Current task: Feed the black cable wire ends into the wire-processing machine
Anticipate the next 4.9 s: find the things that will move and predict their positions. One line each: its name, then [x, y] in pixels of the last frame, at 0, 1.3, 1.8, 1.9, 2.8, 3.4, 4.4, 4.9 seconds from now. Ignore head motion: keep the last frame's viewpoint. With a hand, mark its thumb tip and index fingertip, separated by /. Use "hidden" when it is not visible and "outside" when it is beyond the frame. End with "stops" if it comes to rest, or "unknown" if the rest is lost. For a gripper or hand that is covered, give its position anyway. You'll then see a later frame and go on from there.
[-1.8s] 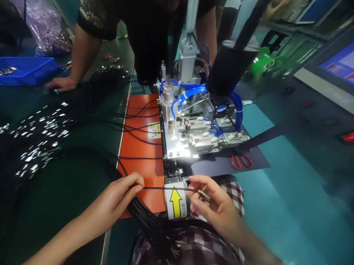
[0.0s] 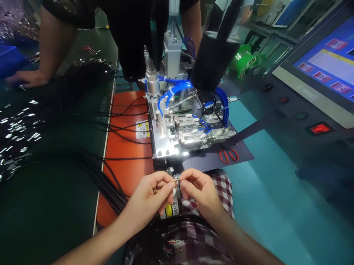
left hand: [178, 182]/[176, 192] [177, 182]/[175, 191] [179, 185]/[178, 191] [179, 185]/[179, 187] [174, 179]/[172, 185] [174, 179]/[171, 186] [174, 181]/[172, 187] [175, 183]/[172, 184]

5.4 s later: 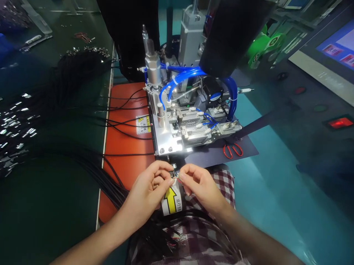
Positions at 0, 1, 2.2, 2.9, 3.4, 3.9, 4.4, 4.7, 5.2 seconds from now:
black cable with stripped wire ends: [170, 179] [129, 179] [128, 178] [129, 176] stops
left hand: [174, 178]/[174, 174] [163, 175]/[173, 166] [163, 174]/[173, 166] [164, 174]/[172, 166] [163, 176]/[172, 166] [163, 173]/[173, 167] stops
right hand: [179, 173]/[183, 180] [176, 163]/[179, 168] [180, 164]/[180, 168] stops

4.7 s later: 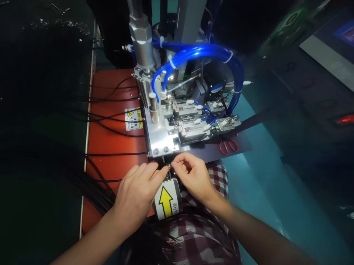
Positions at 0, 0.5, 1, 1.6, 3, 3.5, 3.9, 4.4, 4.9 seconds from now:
black cable with stripped wire ends: [115, 181] [114, 180] [115, 182] [114, 181] [115, 183] [115, 184] [119, 183] [140, 177] [143, 177]
left hand: [160, 175]/[167, 167] [160, 176]/[167, 168] [157, 177]/[166, 167] [156, 176]/[168, 167] [155, 174]/[167, 167] [155, 179]/[166, 169] [156, 179]/[169, 168] [134, 193]/[148, 175] [131, 199]/[138, 176]

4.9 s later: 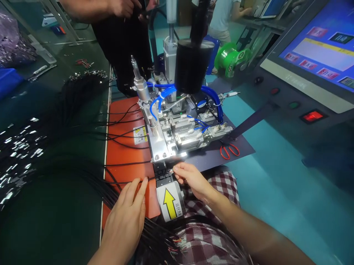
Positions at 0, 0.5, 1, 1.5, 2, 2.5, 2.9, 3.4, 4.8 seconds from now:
black cable with stripped wire ends: [149, 180] [130, 183] [132, 184] [131, 172] stops
black cable with stripped wire ends: hidden hidden hidden hidden hidden [145, 211] [164, 196] [171, 185] [173, 187]
left hand: [141, 201]/[146, 180] [163, 181]/[171, 172] [163, 181]/[172, 172] [141, 204]/[147, 182] [137, 190]/[146, 176] [134, 206]/[134, 216] [160, 207]/[164, 189] [174, 186]/[177, 192] [180, 177]/[180, 180]
right hand: [173, 167]/[176, 173] [172, 166]/[177, 172] [172, 167]/[176, 172] [179, 161]/[177, 169] [192, 167]/[190, 172] [192, 176]/[189, 183] [184, 193]/[186, 192] [188, 179]/[185, 183] [178, 187]/[181, 195]

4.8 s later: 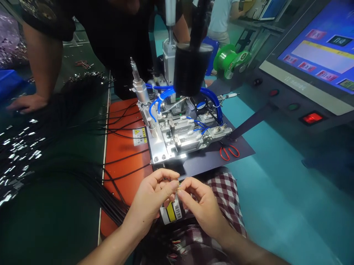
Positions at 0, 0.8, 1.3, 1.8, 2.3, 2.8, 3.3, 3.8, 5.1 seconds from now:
black cable with stripped wire ends: [173, 188] [170, 185] [171, 188] [172, 190] [172, 191] [172, 190] [172, 191] [170, 190] [165, 176]
left hand: [180, 179]/[179, 182] [176, 183]/[175, 190] [175, 185]/[174, 192] [177, 187]/[176, 193] [177, 189]/[176, 194] [177, 187]/[175, 193] [179, 190]/[176, 197] [177, 188]/[174, 195] [162, 178]/[169, 176]
right hand: [178, 189]/[180, 197] [181, 182]/[183, 189] [178, 186]/[180, 189] [179, 188]/[182, 191] [179, 188]/[182, 192] [180, 186]/[181, 189] [180, 187]/[184, 193] [176, 187]/[176, 187] [171, 168]/[176, 175]

